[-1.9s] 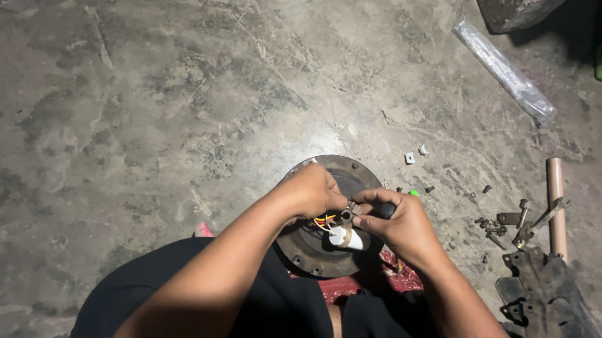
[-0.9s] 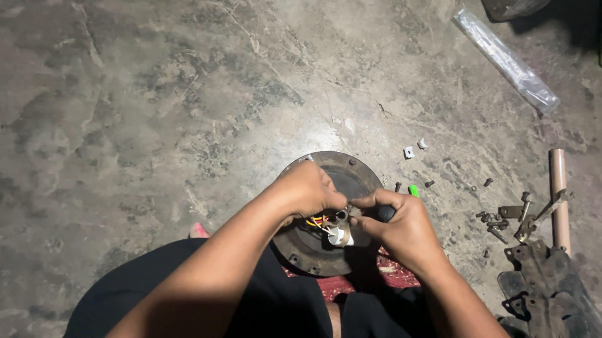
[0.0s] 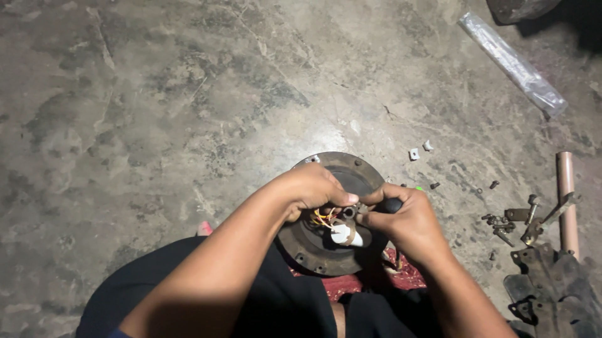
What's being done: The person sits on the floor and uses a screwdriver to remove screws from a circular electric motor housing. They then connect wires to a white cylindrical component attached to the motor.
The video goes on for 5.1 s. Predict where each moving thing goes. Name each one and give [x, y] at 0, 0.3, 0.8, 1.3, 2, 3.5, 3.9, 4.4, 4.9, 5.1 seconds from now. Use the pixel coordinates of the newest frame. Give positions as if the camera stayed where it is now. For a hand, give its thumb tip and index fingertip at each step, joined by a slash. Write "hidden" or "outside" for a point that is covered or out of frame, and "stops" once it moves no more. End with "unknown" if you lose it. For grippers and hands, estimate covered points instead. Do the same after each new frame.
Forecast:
black-handled screwdriver: [392, 207] [393, 208] [393, 208] [404, 210] [435, 257] outside [507, 232] outside stops
green-handled screwdriver: [419, 189] [419, 189] [419, 189] [419, 189] [419, 189] [419, 189] [419, 189] [422, 182] [407, 203] [406, 202]
white cylindrical capacitor with bracket: [347, 236] [346, 236] [345, 237] [345, 240] [346, 244] [326, 255] [322, 256] [323, 252] stops
left hand: [355, 202]/[342, 203] [352, 201]/[339, 201] [354, 204]/[344, 202] [369, 237]/[345, 203] [353, 230]/[335, 216] [335, 240]/[329, 224] [334, 240]/[327, 224] [334, 238]/[328, 221] stops
right hand: [363, 217]/[361, 206] [359, 217]/[358, 205] [357, 216]/[359, 207] [355, 216]/[354, 203] [373, 235]/[357, 213] [506, 155]/[493, 164] [444, 189]/[477, 179] [424, 177]/[439, 164] [427, 188]/[427, 180] [426, 187]/[427, 180]

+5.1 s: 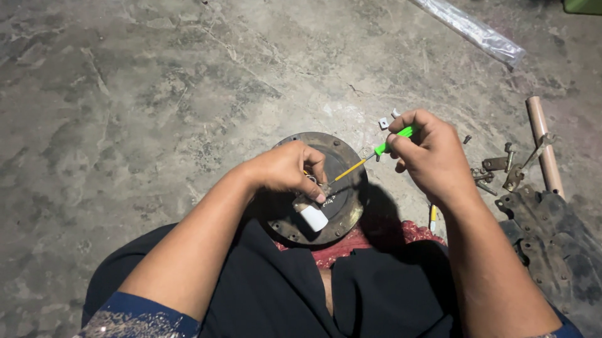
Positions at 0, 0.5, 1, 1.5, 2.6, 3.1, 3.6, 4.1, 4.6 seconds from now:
green-handled screwdriver: [373, 155] [373, 155] [375, 157] [377, 161] [372, 165] [371, 171] [372, 171] [372, 173] [372, 177]
right hand: [390, 138]/[390, 132] [390, 138]/[392, 132] [389, 135]/[391, 136] [389, 139]/[398, 153] [387, 158]/[385, 149] [392, 173]/[382, 166] [383, 168]/[391, 162] [380, 172]/[393, 162] [381, 175]/[398, 173]

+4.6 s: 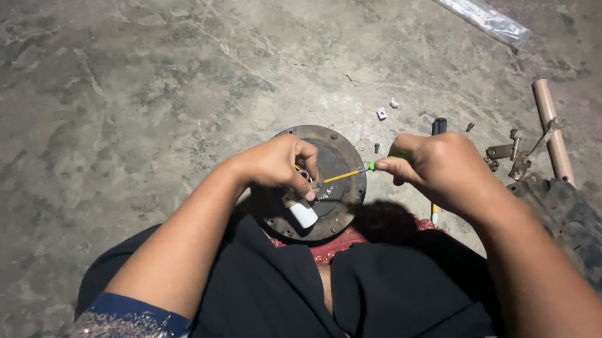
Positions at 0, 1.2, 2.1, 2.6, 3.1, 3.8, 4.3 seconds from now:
right hand: [376, 167]/[394, 163] [375, 171]/[400, 167] [377, 171]/[387, 160] [374, 181]/[386, 165] [379, 170]/[390, 164] [379, 179]/[389, 160] [376, 174]/[375, 164]

